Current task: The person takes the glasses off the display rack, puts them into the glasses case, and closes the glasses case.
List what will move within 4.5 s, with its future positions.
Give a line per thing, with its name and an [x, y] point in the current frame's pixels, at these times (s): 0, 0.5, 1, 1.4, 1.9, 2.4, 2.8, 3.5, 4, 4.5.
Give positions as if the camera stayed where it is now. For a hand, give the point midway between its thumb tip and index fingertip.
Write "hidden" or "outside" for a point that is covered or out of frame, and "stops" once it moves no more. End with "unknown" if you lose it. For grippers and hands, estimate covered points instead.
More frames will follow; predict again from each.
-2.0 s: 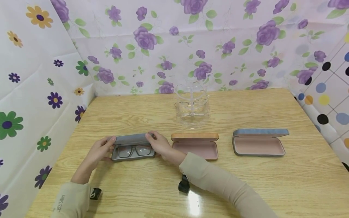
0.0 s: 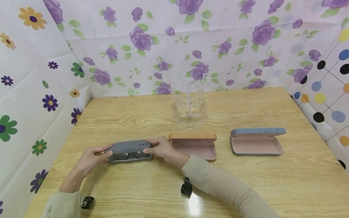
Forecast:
left hand: [112, 147] [113, 150] [113, 152] [113, 152] [113, 143] [122, 140] [132, 139] [145, 124] [152, 114] [157, 108]
right hand: [143, 144] [141, 143] [143, 147] [141, 148] [145, 146] [155, 144] [161, 139] [171, 123] [182, 115] [193, 107]

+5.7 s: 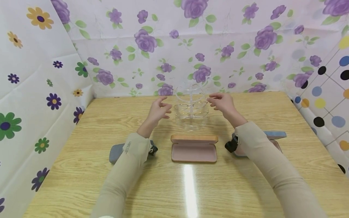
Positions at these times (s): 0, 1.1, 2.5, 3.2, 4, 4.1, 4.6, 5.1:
gold wire-frame glasses: [191, 105] [191, 105] [192, 108] [193, 110] [193, 116] [193, 117] [193, 123] [195, 128]
left hand: [168, 101] [172, 99] [173, 101] [172, 103] [172, 108] [172, 109] [171, 115] [171, 119]
right hand: [206, 97] [204, 97] [207, 100] [208, 102] [210, 107] [210, 108] [211, 113] [213, 117]

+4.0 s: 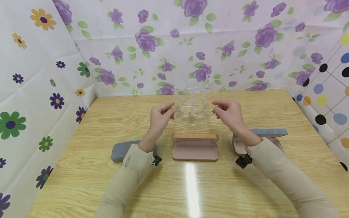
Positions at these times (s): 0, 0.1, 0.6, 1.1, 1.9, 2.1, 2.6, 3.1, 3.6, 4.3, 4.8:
gold wire-frame glasses: [194, 114] [194, 115] [194, 121] [195, 126] [196, 135] [197, 138] stops
left hand: [172, 106] [172, 107] [172, 113] [172, 117] [172, 125] [170, 124] [170, 126] [172, 127] [173, 129] stops
right hand: [211, 105] [211, 106] [211, 111] [213, 116] [216, 124] [216, 126] stops

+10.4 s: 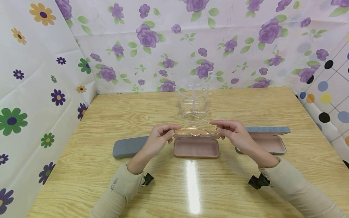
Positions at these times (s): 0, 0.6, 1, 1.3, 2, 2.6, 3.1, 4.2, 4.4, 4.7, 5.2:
gold wire-frame glasses: [196, 135] [196, 135] [196, 135] [196, 135] [197, 135] [198, 137] [198, 140] [198, 146] [198, 146] stops
left hand: [176, 129] [176, 129] [176, 129] [176, 129] [177, 130] [179, 134] [179, 137] [180, 143] [179, 144] stops
right hand: [211, 125] [210, 127] [210, 128] [210, 128] [213, 128] [215, 132] [215, 135] [212, 142] [211, 143] stops

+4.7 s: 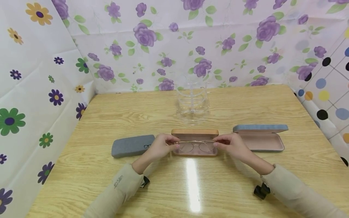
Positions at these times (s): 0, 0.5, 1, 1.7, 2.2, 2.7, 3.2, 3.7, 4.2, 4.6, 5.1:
left hand: [178, 144] [178, 145] [178, 143] [177, 144] [176, 144] [171, 141] [174, 130] [176, 131] [177, 132] [176, 134] [176, 136]
right hand: [210, 143] [210, 144] [209, 145] [210, 144] [209, 142] [213, 138] [211, 128] [209, 129] [208, 130] [208, 133] [209, 134]

